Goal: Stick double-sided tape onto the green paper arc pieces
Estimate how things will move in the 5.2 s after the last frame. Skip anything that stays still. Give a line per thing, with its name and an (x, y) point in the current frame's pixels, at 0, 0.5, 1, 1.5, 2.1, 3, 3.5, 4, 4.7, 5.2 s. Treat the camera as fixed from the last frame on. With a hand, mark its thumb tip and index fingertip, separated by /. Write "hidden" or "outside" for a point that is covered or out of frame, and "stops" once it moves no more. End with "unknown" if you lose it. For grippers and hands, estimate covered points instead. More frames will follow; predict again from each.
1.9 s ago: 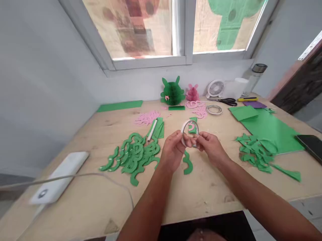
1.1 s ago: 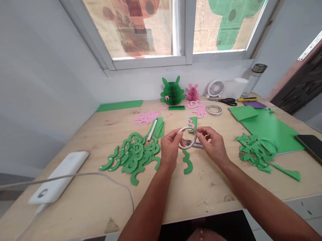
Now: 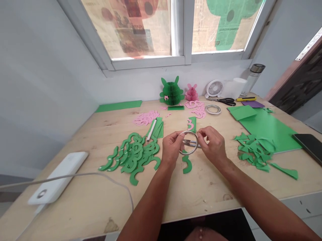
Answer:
right hand: (200, 134)/(197, 137) (196, 136)/(194, 138) (198, 136)/(196, 140) (196, 135)/(194, 138) (197, 137)/(195, 141) (192, 145)/(193, 150) (196, 135)/(192, 136) (194, 137)/(191, 141) (193, 139)/(190, 143) (195, 137)/(192, 141)

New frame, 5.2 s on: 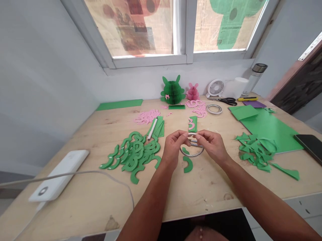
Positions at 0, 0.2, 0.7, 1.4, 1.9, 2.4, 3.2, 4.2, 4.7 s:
white double-sided tape roll: (193, 145) (196, 143) (195, 137) stops
left hand: (188, 133)/(190, 139) (190, 135)/(191, 139) (191, 134)/(191, 137) (194, 137)/(196, 137) (194, 139)/(197, 135) (192, 135)/(193, 136) (194, 137)/(195, 137) (195, 138)/(198, 137) (190, 134)/(191, 135)

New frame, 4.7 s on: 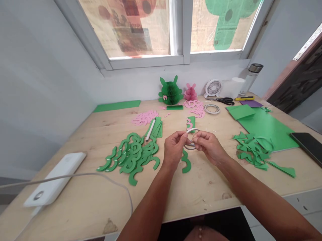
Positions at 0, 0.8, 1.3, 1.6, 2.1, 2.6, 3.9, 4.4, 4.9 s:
left hand: (188, 134)/(189, 136) (192, 138)/(194, 135) stops

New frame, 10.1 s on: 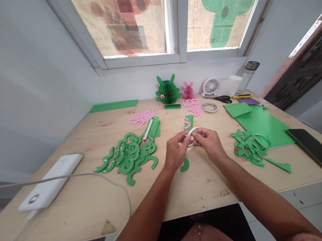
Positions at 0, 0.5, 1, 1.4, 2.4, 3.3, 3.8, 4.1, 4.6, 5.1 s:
white double-sided tape roll: (193, 136) (193, 136) (193, 137) (192, 137) (192, 138) (193, 138) (192, 138) (194, 139) (189, 136) (185, 131)
left hand: (191, 138)/(193, 132) (192, 139)/(196, 132) (191, 136)/(193, 133) (191, 137)/(193, 133) (192, 138)/(195, 133) (191, 137)/(194, 133) (192, 138)/(195, 133) (191, 136)/(194, 133) (184, 132)/(186, 130) (177, 129)/(179, 126)
right hand: (191, 133)/(191, 136) (192, 135)/(194, 137) (192, 135)/(193, 136) (193, 135)/(192, 136) (194, 136)/(193, 137) (194, 135)/(192, 138) (195, 135)/(194, 137) (194, 136)/(193, 138) (190, 177)/(191, 177) (201, 230)/(205, 236)

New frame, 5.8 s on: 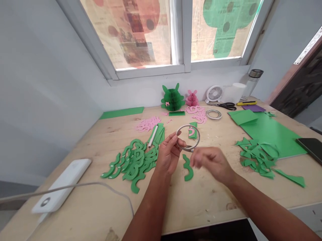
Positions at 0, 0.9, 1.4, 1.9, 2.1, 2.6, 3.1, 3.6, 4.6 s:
white double-sided tape roll: (188, 137) (191, 148) (193, 142) (194, 145) (191, 139) (184, 135) (183, 135) (195, 142) (191, 148)
left hand: (178, 137)/(180, 132) (183, 142)/(189, 149) (190, 145)/(191, 150) (195, 148)/(194, 153) (188, 141)/(188, 147) (176, 137)/(178, 136) (175, 137)/(176, 137) (184, 142)/(189, 144) (187, 141)/(191, 146)
right hand: (194, 156)/(197, 169) (200, 139)/(195, 139) (199, 139)/(195, 136) (199, 140)/(199, 144) (205, 136)/(203, 140) (194, 234)/outside (186, 216)/(179, 219) (203, 134)/(200, 136) (199, 139)/(196, 136)

